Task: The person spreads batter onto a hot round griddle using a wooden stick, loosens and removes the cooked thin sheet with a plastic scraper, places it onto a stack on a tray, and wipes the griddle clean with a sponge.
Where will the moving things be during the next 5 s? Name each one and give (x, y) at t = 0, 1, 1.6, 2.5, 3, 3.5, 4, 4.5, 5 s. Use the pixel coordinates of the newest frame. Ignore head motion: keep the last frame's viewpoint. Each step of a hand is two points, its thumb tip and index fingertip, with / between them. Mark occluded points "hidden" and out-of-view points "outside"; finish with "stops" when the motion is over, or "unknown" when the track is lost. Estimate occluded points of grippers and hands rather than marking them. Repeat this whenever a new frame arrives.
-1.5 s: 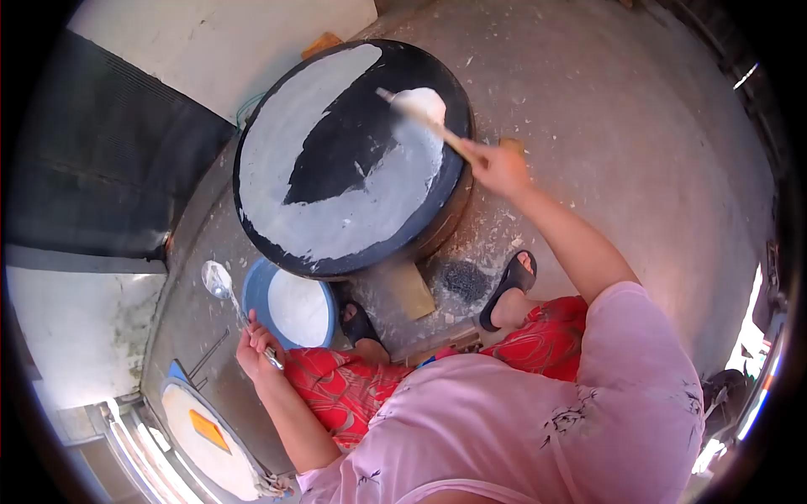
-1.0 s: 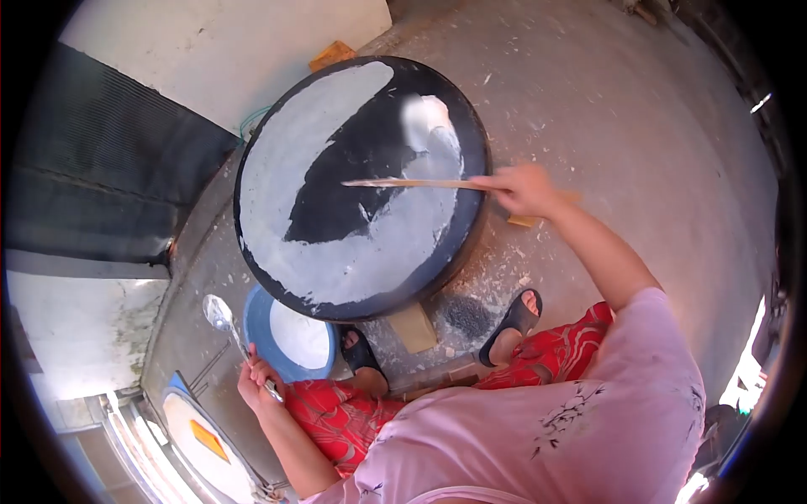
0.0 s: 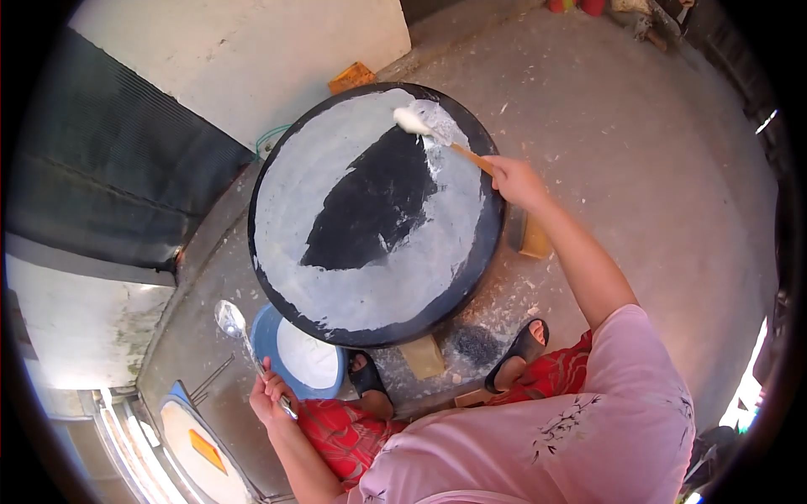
wooden spreading stick: (467, 154) (397, 213) (380, 244) (359, 301) (400, 252) (398, 285) (432, 266) (484, 194) (461, 257)
metal ladle: (251, 352) (243, 372) (243, 378) (249, 382) (254, 381) stops
left hand: (258, 372)/(264, 359) (251, 389)/(258, 378) (251, 394)/(256, 383) (255, 395)/(262, 386) stops
right hand: (498, 166)/(488, 158) (430, 227)/(425, 217) (410, 252)/(404, 240) (395, 326)/(376, 310) (441, 296)/(429, 268) (434, 322)/(422, 298) (463, 302)/(448, 277) (503, 218)/(499, 205) (487, 275)/(480, 260)

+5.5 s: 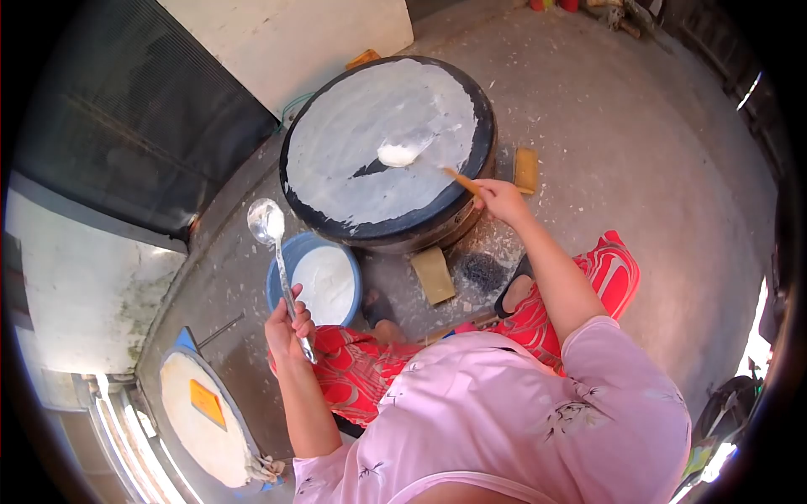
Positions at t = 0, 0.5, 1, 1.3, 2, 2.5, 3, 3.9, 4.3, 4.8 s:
wooden spreading stick: (464, 181) (451, 195) (404, 215) (384, 199) (405, 282) (447, 209) (473, 188) (453, 187) (429, 236) (478, 168)
metal ladle: (282, 271) (310, 267) (346, 214) (332, 216) (277, 305) (306, 289) (316, 289) (314, 291) (313, 292) (319, 307)
left hand: (280, 298)/(296, 287) (300, 302)/(319, 291) (345, 247)/(358, 252) (320, 248)/(333, 233) (268, 326)/(278, 317) (293, 317)/(302, 309) (300, 313)/(308, 305) (297, 336)/(304, 328) (278, 339)/(288, 328) (270, 346)/(265, 331)
right hand: (482, 191)/(473, 185) (466, 216)/(462, 208) (420, 234)/(416, 226) (412, 218)/(406, 207) (442, 286)/(432, 271) (468, 238)/(462, 220) (485, 205)/(478, 193) (474, 216)/(469, 200) (460, 256)/(445, 239) (496, 207)/(495, 179)

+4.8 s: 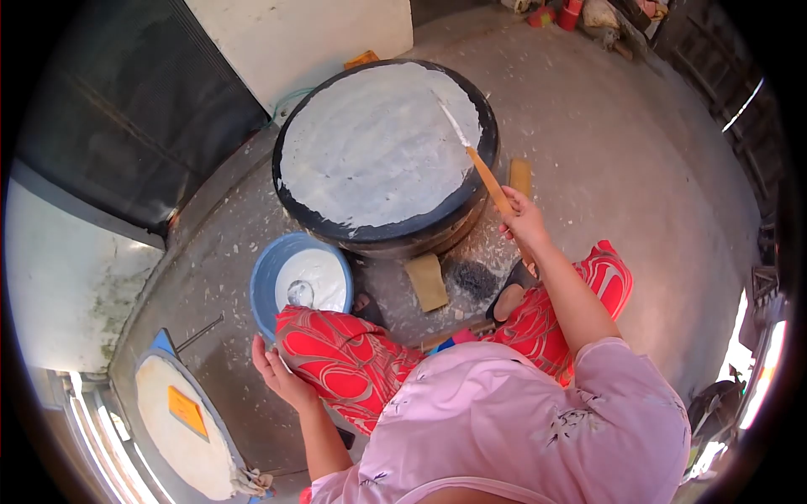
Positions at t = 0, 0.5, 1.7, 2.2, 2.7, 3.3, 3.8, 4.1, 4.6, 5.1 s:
wooden spreading stick: (487, 176) (493, 167) (301, 266) (301, 358) (301, 358) (292, 353) (309, 353) (307, 352) (289, 338) (310, 262)
left hand: (266, 354)/(260, 338) (276, 349)/(265, 334) (322, 386)/(304, 390) (320, 401)/(329, 402) (318, 395)/(327, 394) (310, 402)/(317, 404) (331, 400)/(341, 399) (323, 396)/(334, 394) (325, 390)/(335, 389) (253, 402)/(233, 400)
right hand: (503, 216)/(502, 187) (513, 201)/(509, 186) (368, 296)/(341, 267) (304, 355)/(304, 349) (307, 350)/(303, 352) (297, 346)/(294, 349) (313, 346)/(319, 352) (310, 348)/(319, 351) (293, 335)/(300, 330) (334, 272)/(333, 272)

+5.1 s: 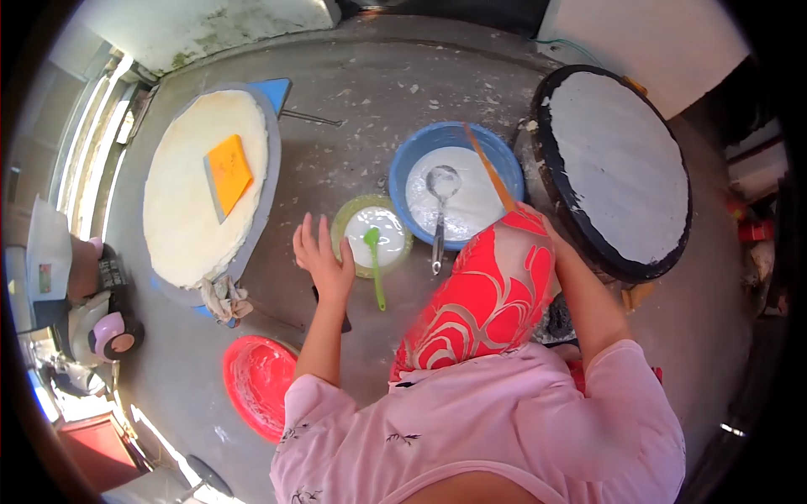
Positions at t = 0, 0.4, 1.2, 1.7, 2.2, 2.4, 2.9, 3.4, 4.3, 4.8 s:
wooden spreading stick: (494, 176) (485, 184) (485, 199) stops
yellow plastic scraper: (228, 175) (229, 167) (486, 142) (673, 254) (683, 245) (693, 260) (704, 217) (679, 125) (580, 231) (674, 227)
left hand: (342, 242)/(323, 220) (243, 194)/(237, 193) (428, 177)/(448, 161) (545, 251)/(566, 217) (546, 260)/(549, 226) (553, 258)/(549, 224) (569, 246)/(554, 213) (588, 217)/(569, 189) (572, 231)/(556, 206) (521, 259)/(513, 229)
right hand: (518, 210)/(510, 206) (521, 257)/(517, 254) (596, 245)/(624, 218) (676, 257)/(684, 258) (686, 247)/(691, 251) (696, 264)/(702, 266) (706, 220)/(718, 219) (686, 136)/(693, 123) (559, 229)/(557, 227) (680, 236)/(687, 232)

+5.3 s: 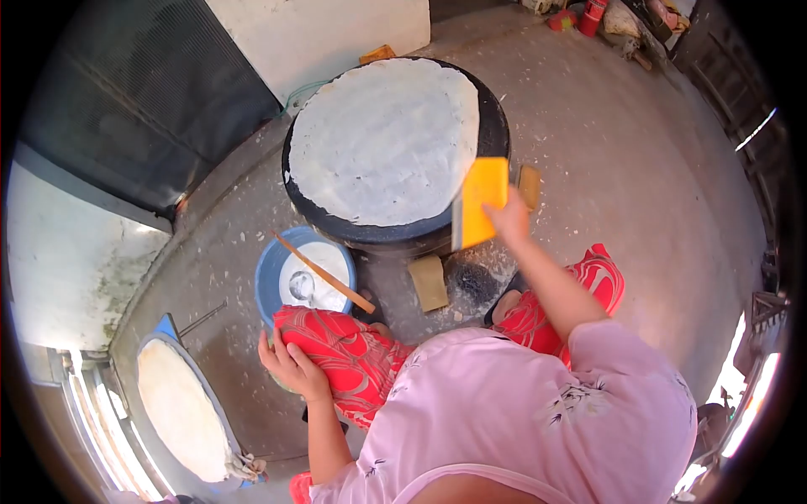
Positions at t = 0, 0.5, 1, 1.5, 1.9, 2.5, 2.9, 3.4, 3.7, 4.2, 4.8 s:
yellow plastic scraper: (480, 203) (429, 268) (427, 281) (423, 291) (438, 288) (424, 287) (426, 285) (426, 296) (428, 303) (432, 300) (436, 297)
left hand: (290, 345)/(277, 330) (290, 345)/(275, 329) (288, 344)/(271, 333) (288, 344)/(269, 332) (266, 252)/(258, 245) (285, 173)/(280, 175) (278, 174)/(277, 180) (430, 229)/(415, 224) (561, 431)/(581, 436) (532, 363)/(558, 356) (409, 223)/(409, 211)
right hand: (484, 205)/(499, 191) (446, 272)/(449, 244) (443, 283)/(444, 258) (437, 291)/(435, 266) (464, 288)/(445, 272) (452, 292)/(434, 278) (456, 290)/(435, 276) (454, 292)/(436, 288) (459, 300)/(436, 294) (461, 297)/(440, 291) (464, 294)/(448, 287)

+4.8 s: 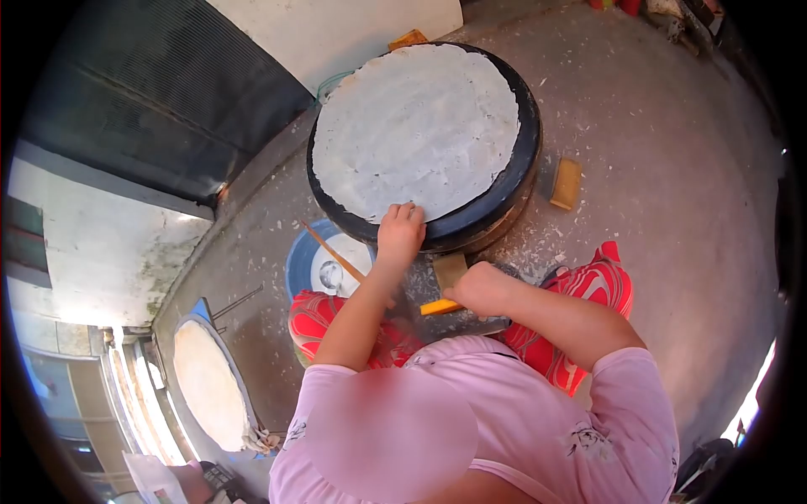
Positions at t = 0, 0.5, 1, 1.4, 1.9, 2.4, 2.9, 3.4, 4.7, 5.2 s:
yellow plastic scraper: (441, 306) (436, 284) (387, 213) (368, 208) (396, 222) (473, 247) (455, 262) (256, 185) (318, 243) (344, 210)
thin round pancake sheet: (416, 132) (409, 119) (411, 117) (405, 110) (403, 90) (409, 162) (355, 176) (224, 259) (208, 390) (208, 390)
left hand: (422, 226)/(421, 213) (384, 172)/(382, 170) (378, 146)/(376, 145) (364, 117)/(364, 118) (366, 141)/(366, 125) (361, 237)/(346, 240) (233, 162)/(237, 162) (118, 276)/(119, 271) (225, 430)/(214, 430) (232, 409)/(224, 409)
right hand: (471, 306)/(456, 297) (472, 289)/(461, 280) (402, 219)/(397, 215) (381, 215)/(378, 212) (434, 216)/(423, 211) (505, 261)/(497, 235) (453, 192)/(442, 165) (219, 136)/(210, 127) (282, 209)/(273, 191) (318, 194)/(320, 192)

